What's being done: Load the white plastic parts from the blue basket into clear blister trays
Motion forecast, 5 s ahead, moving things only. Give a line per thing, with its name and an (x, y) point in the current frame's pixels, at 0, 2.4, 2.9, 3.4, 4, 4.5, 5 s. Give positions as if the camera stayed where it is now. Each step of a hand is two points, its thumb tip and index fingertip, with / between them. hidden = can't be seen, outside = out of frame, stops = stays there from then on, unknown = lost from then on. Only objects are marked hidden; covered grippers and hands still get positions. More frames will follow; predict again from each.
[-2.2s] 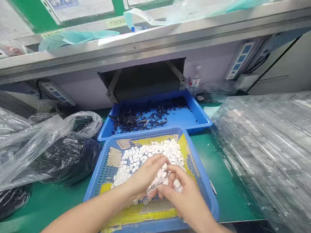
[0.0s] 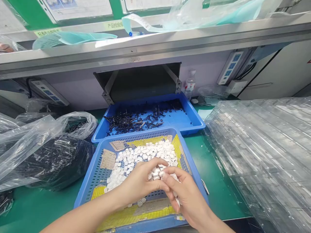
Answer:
handful of white plastic parts: (161, 173) (309, 111) hidden hidden hidden hidden hidden
right hand: (164, 172)/(163, 176) (310, 113)/(307, 112) (246, 223)/(224, 194) (174, 162)/(163, 161) (181, 160)/(162, 160) stops

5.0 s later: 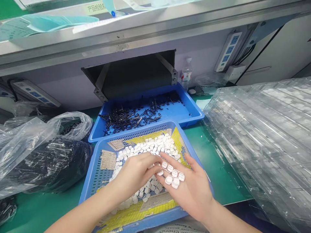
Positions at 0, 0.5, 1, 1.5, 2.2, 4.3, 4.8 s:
handful of white plastic parts: (171, 175) (163, 172) (153, 174) (153, 174) (161, 176) outside outside
left hand: (159, 166)/(162, 164) (158, 154)/(154, 164) (159, 153)/(157, 162) (159, 150)/(157, 158) (155, 144)/(161, 158) unknown
right hand: (183, 152)/(162, 153) (172, 157)/(161, 157) (159, 168)/(161, 173) (159, 170)/(159, 174) (174, 176)/(167, 178) outside outside

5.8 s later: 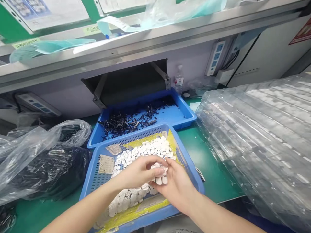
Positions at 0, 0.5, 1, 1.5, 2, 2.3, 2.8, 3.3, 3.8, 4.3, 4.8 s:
handful of white plastic parts: (160, 174) (159, 168) (164, 173) (161, 170) (152, 173) (152, 176) (154, 172) (149, 179) (153, 178) (149, 173) (151, 176)
left hand: (162, 168)/(165, 168) (154, 155)/(153, 162) (160, 174)/(163, 169) (159, 167)/(161, 163) (153, 152)/(156, 160) (156, 155)/(158, 165) (149, 146)/(158, 159) (153, 150)/(160, 167) (151, 153)/(161, 168) (146, 146)/(159, 160) (150, 148)/(158, 170)
right hand: (165, 159)/(159, 160) (169, 155)/(155, 155) (172, 154)/(156, 153) (171, 153)/(157, 154) (147, 177)/(149, 163) (150, 175)/(148, 172) (167, 163)/(165, 164) (146, 186)/(145, 171) (156, 175)/(153, 175) (159, 164)/(161, 170) (153, 175)/(151, 173)

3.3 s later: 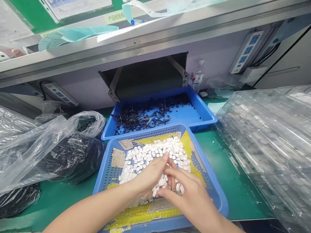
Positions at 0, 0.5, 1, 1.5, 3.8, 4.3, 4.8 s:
handful of white plastic parts: (166, 184) (169, 183) (166, 178) (169, 181) outside hidden hidden
left hand: (170, 152)/(176, 171) (169, 156)/(178, 173) (163, 147)/(176, 163) (168, 150)/(176, 175) (187, 187)/(193, 173) (177, 182)/(183, 178) (179, 180)/(191, 174)
right hand: (162, 190)/(161, 173) (173, 180)/(168, 179) (179, 170)/(179, 176) (171, 180)/(168, 177) outside (209, 187)/(200, 174) (187, 160)/(176, 159)

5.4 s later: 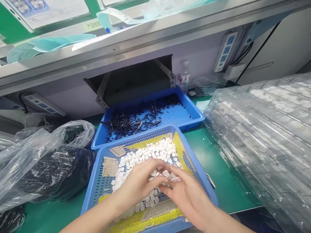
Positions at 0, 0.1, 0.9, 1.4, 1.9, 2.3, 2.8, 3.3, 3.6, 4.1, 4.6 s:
handful of white plastic parts: (164, 175) (160, 172) (164, 173) (162, 180) (165, 185) (168, 184) (156, 189) (158, 195) (161, 187) (158, 182) (158, 192)
left hand: (165, 175)/(167, 168) (166, 176)/(166, 165) (161, 164)/(166, 165) (158, 157)/(169, 162) (162, 168)/(176, 170) (152, 154)/(169, 164) (153, 157)/(170, 170) (160, 162)/(174, 179) (154, 156)/(174, 176) (141, 145)/(151, 155) (138, 160)/(154, 164)
right hand: (172, 164)/(164, 164) (169, 166)/(163, 165) (170, 167)/(167, 174) (173, 165)/(172, 171) (156, 183)/(158, 194) (178, 176)/(173, 176) (157, 191)/(149, 187) (151, 205)/(152, 201) (168, 170)/(168, 183) (156, 175)/(156, 182) (157, 167)/(153, 178)

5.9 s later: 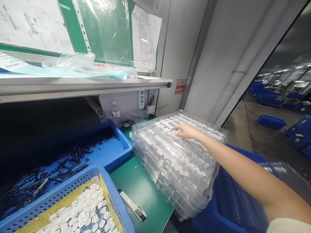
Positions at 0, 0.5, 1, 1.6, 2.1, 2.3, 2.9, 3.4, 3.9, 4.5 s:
right hand: (175, 134)/(172, 132) (200, 149)/(190, 145) (96, 226)/(85, 226) (81, 221)/outside outside outside outside outside outside outside

